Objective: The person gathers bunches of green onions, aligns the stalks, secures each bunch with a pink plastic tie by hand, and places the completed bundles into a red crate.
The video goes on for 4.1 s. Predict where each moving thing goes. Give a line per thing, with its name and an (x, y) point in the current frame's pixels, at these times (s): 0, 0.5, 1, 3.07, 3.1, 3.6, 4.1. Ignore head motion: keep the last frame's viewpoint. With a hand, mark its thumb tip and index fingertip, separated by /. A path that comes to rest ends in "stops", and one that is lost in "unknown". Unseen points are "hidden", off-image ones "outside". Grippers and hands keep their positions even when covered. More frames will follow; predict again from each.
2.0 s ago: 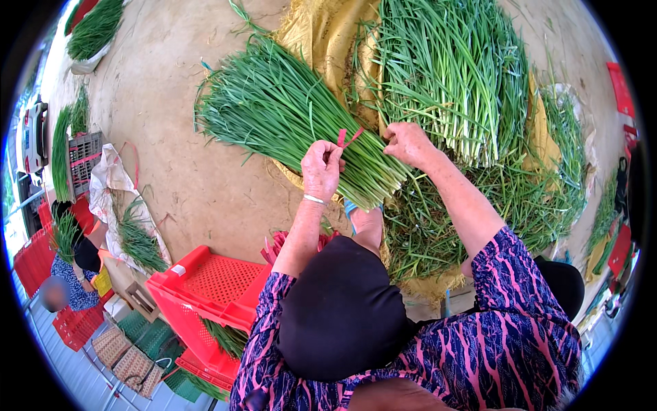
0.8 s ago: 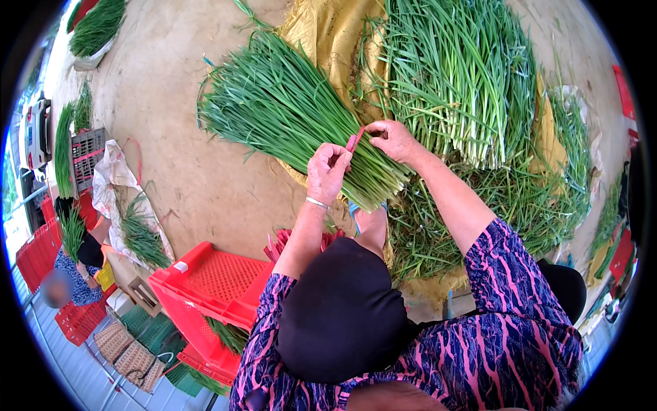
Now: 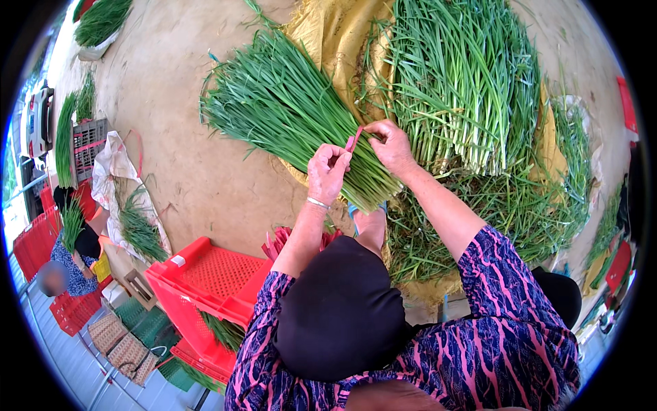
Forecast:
pink plastic tie: (353, 141) (354, 142) (354, 145) (386, 120) (387, 120) (343, 148) (349, 146)
left hand: (347, 153)/(346, 156) (348, 155)/(346, 158) (346, 156)/(345, 159) (348, 154)/(349, 150) (348, 155)/(349, 149) (341, 150)/(336, 144) (351, 154)/(344, 149)
right hand: (372, 141)/(367, 127) (368, 134)/(366, 128) (376, 133)/(380, 137) (383, 121)/(380, 122) (386, 120)/(383, 121) (354, 154)/(354, 148) (359, 153)/(358, 149)

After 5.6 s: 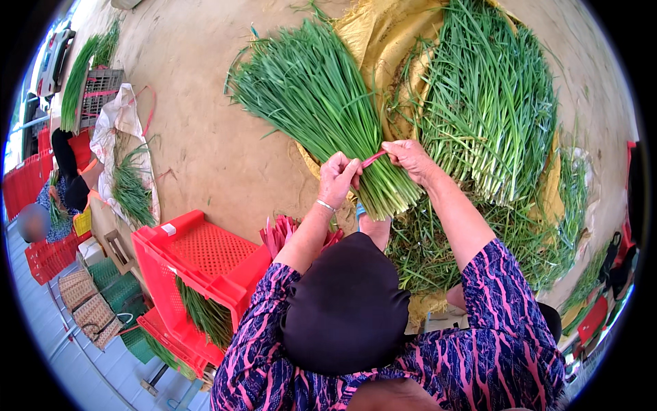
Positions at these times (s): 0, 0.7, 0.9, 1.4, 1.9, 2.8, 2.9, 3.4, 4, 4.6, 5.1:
pink plastic tie: (372, 159) (356, 165) (353, 172) (358, 173) (359, 172) (377, 158) (375, 160) (365, 173) (348, 176) (372, 165) (372, 165)
left hand: (357, 158)/(351, 168) (354, 163)/(351, 173) (344, 168)/(339, 177) (339, 168)/(334, 180) (339, 165)/(332, 177) (386, 149)/(382, 147) (385, 154)/(382, 149) (346, 195)/(343, 192) (389, 175)/(388, 165) (367, 175)/(371, 174) (364, 165)/(361, 163)
right hand: (384, 141)/(390, 153) (350, 153)/(362, 166) (348, 158)/(361, 166) (364, 138)/(368, 154) (367, 137)/(372, 156) (362, 193)/(359, 178) (361, 194)/(359, 178) (364, 188)/(364, 184) (361, 176)/(363, 174) (375, 140)/(372, 155) (378, 169)/(376, 157)

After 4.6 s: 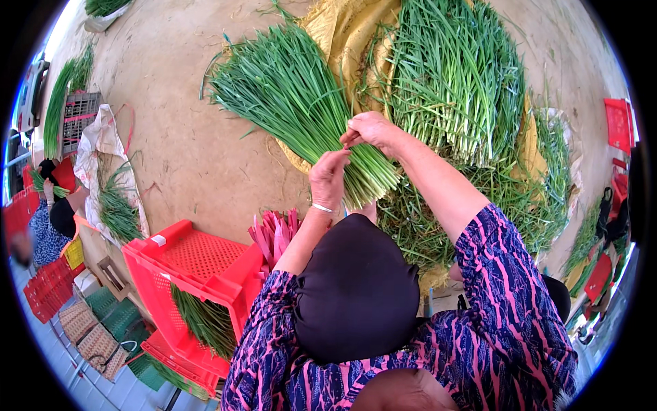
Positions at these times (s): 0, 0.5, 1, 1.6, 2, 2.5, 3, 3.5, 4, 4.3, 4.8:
pink plastic tie: (347, 146) (347, 147) (347, 146) (343, 149) (339, 157) (336, 155) (342, 151) (343, 151) (337, 153) stops
left hand: (344, 156)/(348, 155) (339, 149)/(337, 147) (340, 151)/(337, 149) (338, 153)/(335, 152) (334, 159)/(332, 159) (335, 157)/(331, 160) (338, 159)/(331, 161) (338, 159)/(332, 160) (338, 161)/(332, 158) (335, 163)/(329, 156) (331, 156)/(325, 151)
right hand: (346, 122)/(345, 136) (354, 149)/(350, 139) (355, 146)/(357, 143) (353, 149)/(351, 142) (349, 156)/(351, 150) (342, 153)/(344, 147) (352, 150)/(356, 147) (347, 148)/(352, 144) (343, 152)/(347, 152) (337, 158)/(344, 157) (337, 159)/(333, 151)

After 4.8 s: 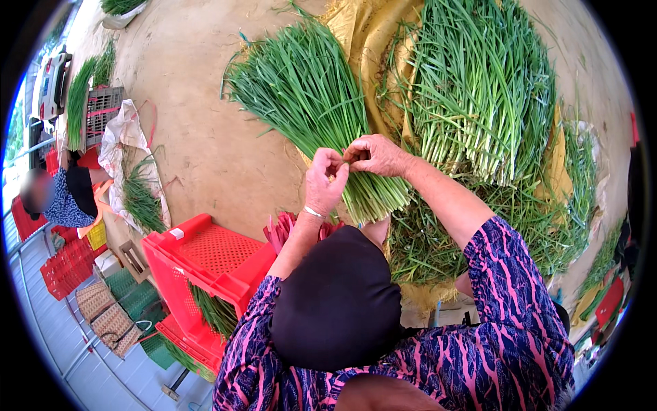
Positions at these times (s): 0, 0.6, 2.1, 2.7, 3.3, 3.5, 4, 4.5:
left hand: (346, 165)/(339, 160) (342, 159)/(344, 153) (345, 159)/(346, 161) (276, 98)/(280, 93) (272, 87)/(274, 79) (276, 86)/(277, 79) (271, 80)/(274, 80) (284, 139)/(290, 146)
right hand: (351, 168)/(349, 159) (355, 164)/(356, 161) (359, 162)/(367, 155) (363, 163)/(376, 149) (365, 166)/(378, 153) (367, 164)/(379, 152) (363, 165)/(376, 153) (351, 154)/(383, 133)

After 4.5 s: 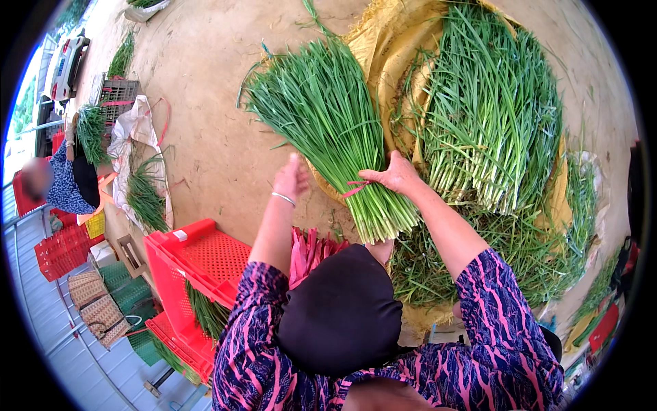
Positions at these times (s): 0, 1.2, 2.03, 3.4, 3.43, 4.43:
large bunch of green onions: (332, 128) (114, 248) (202, 331) (216, 343) stops
pink plastic tie: (361, 184) (246, 213) (216, 299) (240, 293) stops
left hand: (295, 155)/(300, 162) (98, 277)/(89, 194) (205, 331)/(212, 310) (293, 287)/(293, 285) (295, 281)/(294, 278) (293, 286)/(292, 284)

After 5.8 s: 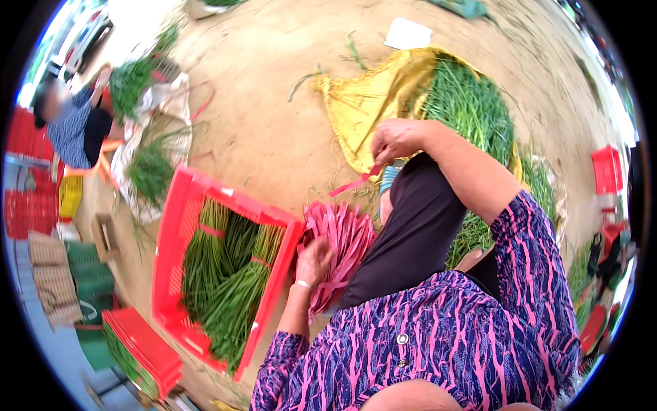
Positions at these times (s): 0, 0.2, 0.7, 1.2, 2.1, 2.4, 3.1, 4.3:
pink plastic tie: (355, 183) (378, 176) (376, 157) (360, 150) (394, 128) stops
small handful of green onions: hidden hidden hidden (488, 115) (521, 104) (499, 133) (492, 130) (498, 125)
left hand: (336, 252)/(330, 243) (371, 170)/(367, 155) (328, 193)/(332, 199) (321, 194)/(314, 191) (465, 148)/(460, 154) (461, 139)/(459, 139) (458, 136)/(459, 133) (473, 155)/(480, 154)
right hand: (381, 165)/(384, 163) (377, 165)/(376, 164) (415, 135)/(412, 134) (477, 130)/(483, 120) (520, 133)/(517, 137) (492, 156)/(491, 166) (483, 150)/(486, 158) (497, 147)/(499, 153)

